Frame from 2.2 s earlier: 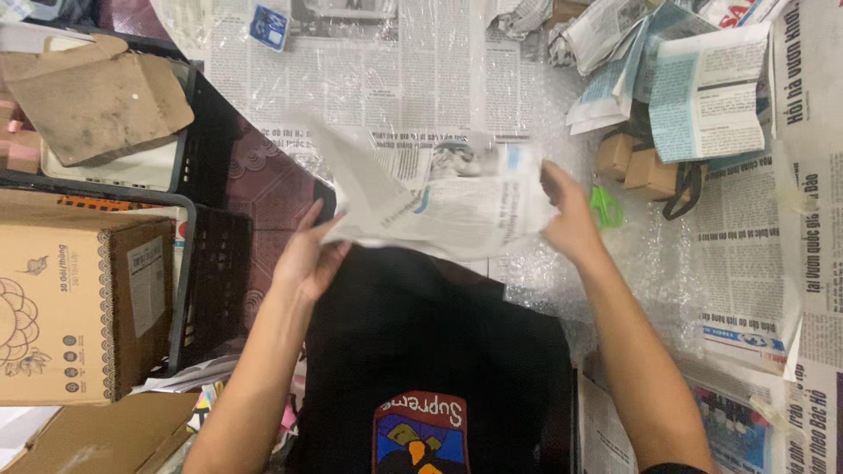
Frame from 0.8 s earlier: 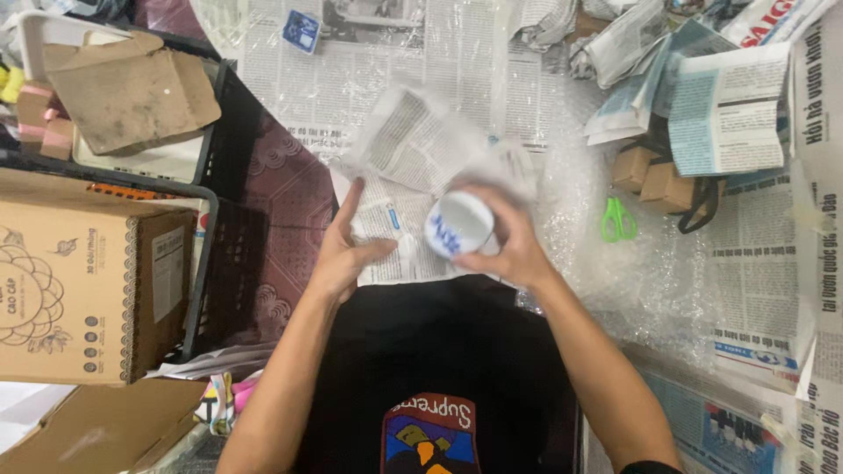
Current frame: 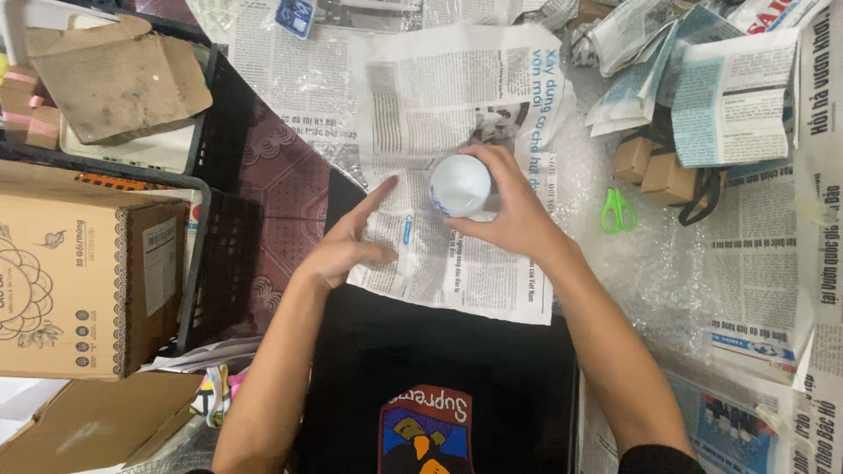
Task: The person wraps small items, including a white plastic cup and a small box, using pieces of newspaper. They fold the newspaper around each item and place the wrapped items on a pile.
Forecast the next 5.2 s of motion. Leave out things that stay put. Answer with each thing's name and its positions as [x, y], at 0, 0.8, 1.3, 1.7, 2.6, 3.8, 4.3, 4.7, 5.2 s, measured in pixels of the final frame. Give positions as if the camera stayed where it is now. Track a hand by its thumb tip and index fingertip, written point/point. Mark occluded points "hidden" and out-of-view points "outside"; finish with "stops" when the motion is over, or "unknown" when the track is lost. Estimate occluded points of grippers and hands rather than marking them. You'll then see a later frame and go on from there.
large newspaper sheet: [454, 165] [493, 156] [491, 166] [498, 153] [500, 167] [492, 163] [499, 168] [482, 177] [480, 180]
white cup with blue pattern: [461, 186] [459, 199] [444, 197] [465, 212] hidden [470, 219] [482, 220] hidden hidden
left hand: [388, 260]/[391, 182] [369, 139]/[343, 56] [400, 200]/[406, 188] [435, 209]/[414, 162] [446, 214]/[443, 175] [448, 228]/[456, 212] [475, 244]/[475, 212] [464, 231]/[479, 219] [460, 230]/[467, 204]
right hand: [452, 227]/[465, 153] [456, 236]/[451, 170] [445, 232]/[443, 167] [457, 238]/[452, 175] [468, 239]/[464, 182] [461, 244]/[475, 225] [492, 232]/[492, 215] [487, 235]/[491, 215] [480, 242]/[493, 207]

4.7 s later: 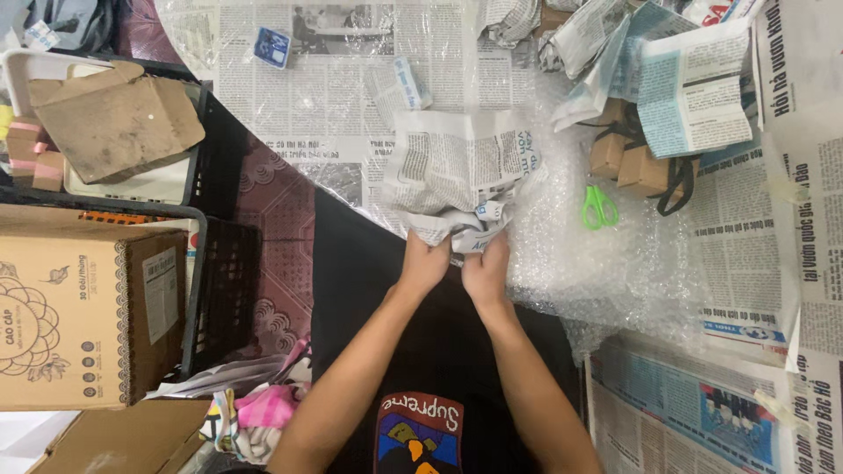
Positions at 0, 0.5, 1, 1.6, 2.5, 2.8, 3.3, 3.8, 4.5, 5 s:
large newspaper sheet: [461, 178] [459, 181] [468, 164] [457, 149] [451, 156] [452, 156] [442, 151] [452, 168] [468, 209] [464, 227]
left hand: [449, 232]/[463, 219] [445, 231]/[449, 205] [453, 227]/[454, 196] [446, 219]/[446, 184] [448, 203]/[447, 190] [447, 203]/[445, 192] [442, 203]/[445, 189] [443, 206]/[448, 193] [452, 235]/[449, 181] [426, 239]/[449, 204]
right hand: [471, 233]/[474, 214] [467, 240]/[476, 206] [471, 213]/[486, 183] [467, 214]/[465, 183] [469, 209]/[465, 180] [467, 206]/[471, 175] [465, 212]/[486, 160] [463, 215]/[459, 195] [453, 211]/[461, 191] [469, 240]/[474, 206]

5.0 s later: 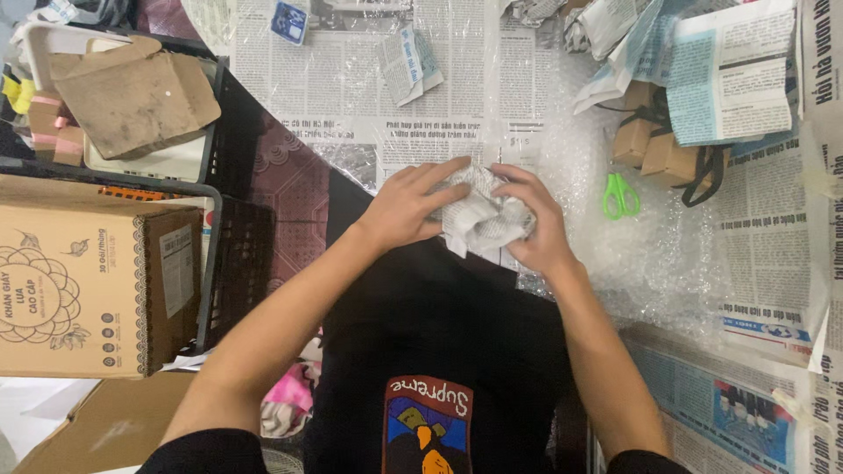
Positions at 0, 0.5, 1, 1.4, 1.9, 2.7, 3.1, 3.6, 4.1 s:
large newspaper sheet: [482, 215] [490, 207] [482, 180] [483, 179] [476, 176] [469, 191] [494, 199] [481, 197] [481, 176]
left hand: [442, 226]/[467, 190] [469, 221]/[477, 188] [473, 196]/[477, 153] [471, 192]/[474, 160] [468, 182]/[484, 156] [463, 145]/[472, 161] [472, 145]/[487, 177] [447, 141]/[465, 180] [464, 113]/[472, 137]
right hand: [486, 228]/[493, 193] [495, 214]/[491, 200] [478, 194]/[488, 155] [479, 216]/[491, 190] [467, 226]/[476, 197] [487, 166]/[482, 163] [520, 167]/[508, 173] [512, 162]/[491, 159] [492, 138]/[490, 147]

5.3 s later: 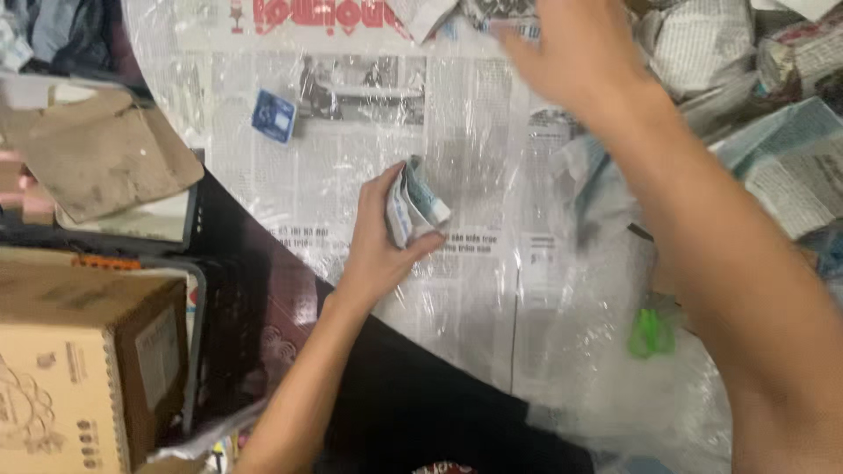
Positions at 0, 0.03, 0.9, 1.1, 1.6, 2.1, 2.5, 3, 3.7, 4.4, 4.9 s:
small blue box: [273, 116] [273, 116] [273, 116] [273, 116] [273, 116] [273, 116] [257, 98] [399, 240] [481, 333] [480, 334] hidden
small newspaper piece with photo: [415, 204] [415, 201] [440, 239] [436, 239] [451, 239] [502, 219] [526, 230] [517, 235] [501, 295] [476, 300] [477, 275]
left hand: [440, 232]/[396, 157] [436, 230]/[397, 159] [435, 251]/[425, 195] [428, 230]/[431, 213] [454, 244]/[448, 225] [409, 222]/[395, 205] [291, 128]/[256, 104] [417, 276]/[402, 266] [486, 359]/[470, 334] [493, 347]/[455, 275] [488, 315]/[468, 257]
right hand: [492, 38]/[519, 4] [486, 58]/[509, 18] [457, 296]/[473, 204] [473, 261]/[472, 231] [450, 309]/[507, 219] [525, 260]/[523, 240] [529, 277]/[540, 258] [521, 277]/[532, 254] [516, 304]/[539, 265] [495, 317]/[492, 312] [488, 290]/[499, 268]

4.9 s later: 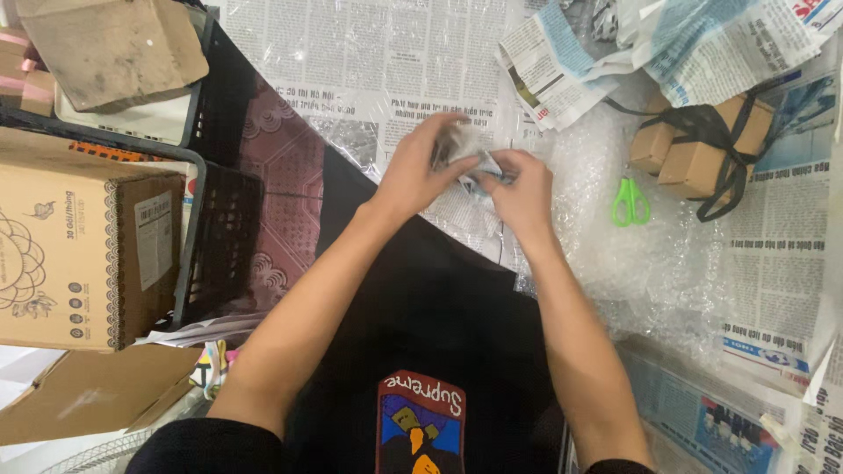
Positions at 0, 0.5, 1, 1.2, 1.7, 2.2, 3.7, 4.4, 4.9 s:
small newspaper piece with photo: [469, 161] [472, 169] [484, 183] [480, 181] [483, 179] [487, 227] [469, 227] [473, 235] [456, 237]
left hand: [478, 174]/[462, 122] [475, 174]/[464, 150] [476, 177]/[471, 167] [475, 181]/[469, 162] [474, 171]/[484, 143] [480, 224]/[483, 193] [455, 233]/[447, 242] [466, 239]/[439, 228] [447, 236]/[450, 208]
right hand: [478, 178]/[489, 159] [484, 175]/[492, 156] [486, 173]/[492, 156] [486, 175]/[490, 161] [520, 186]/[519, 147] [490, 217]/[492, 190] [472, 234]/[482, 229] [486, 236]/[486, 232] [456, 255]/[461, 224]

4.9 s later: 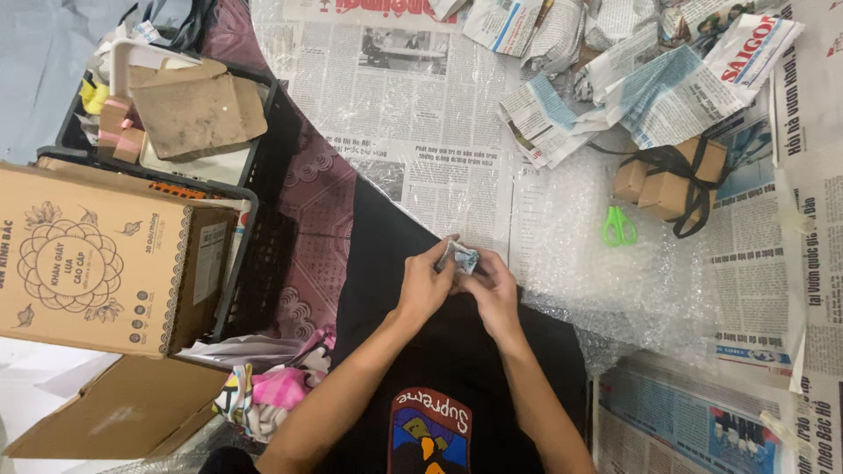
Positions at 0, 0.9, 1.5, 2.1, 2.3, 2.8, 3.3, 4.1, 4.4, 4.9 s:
small newspaper piece with photo: [461, 258] [452, 260] [461, 254] [452, 185] [453, 168] [457, 136] [480, 160] [455, 200] [462, 199] [443, 183]
newspaper piece with blue stripe: [544, 121] [544, 121] [544, 121] [544, 121] [544, 121] [544, 121] [544, 121] [494, 182] [499, 187] [477, 176]
left hand: [453, 255]/[456, 232] [467, 235]/[461, 255] [453, 211]/[456, 242] [426, 146]/[437, 169] [433, 129]/[440, 149] [441, 84]/[450, 111] [487, 145]/[500, 139] [466, 196]/[477, 185] [469, 202]/[481, 191] [452, 184]/[457, 173]
right hand: [461, 274]/[465, 248] [477, 272]/[460, 257] [469, 267]/[463, 257] [467, 188]/[462, 189] [467, 167]/[458, 176] [468, 144]/[467, 144] [472, 194]/[479, 169] [498, 195]/[521, 197] [500, 187]/[511, 183] [456, 182]/[471, 152]

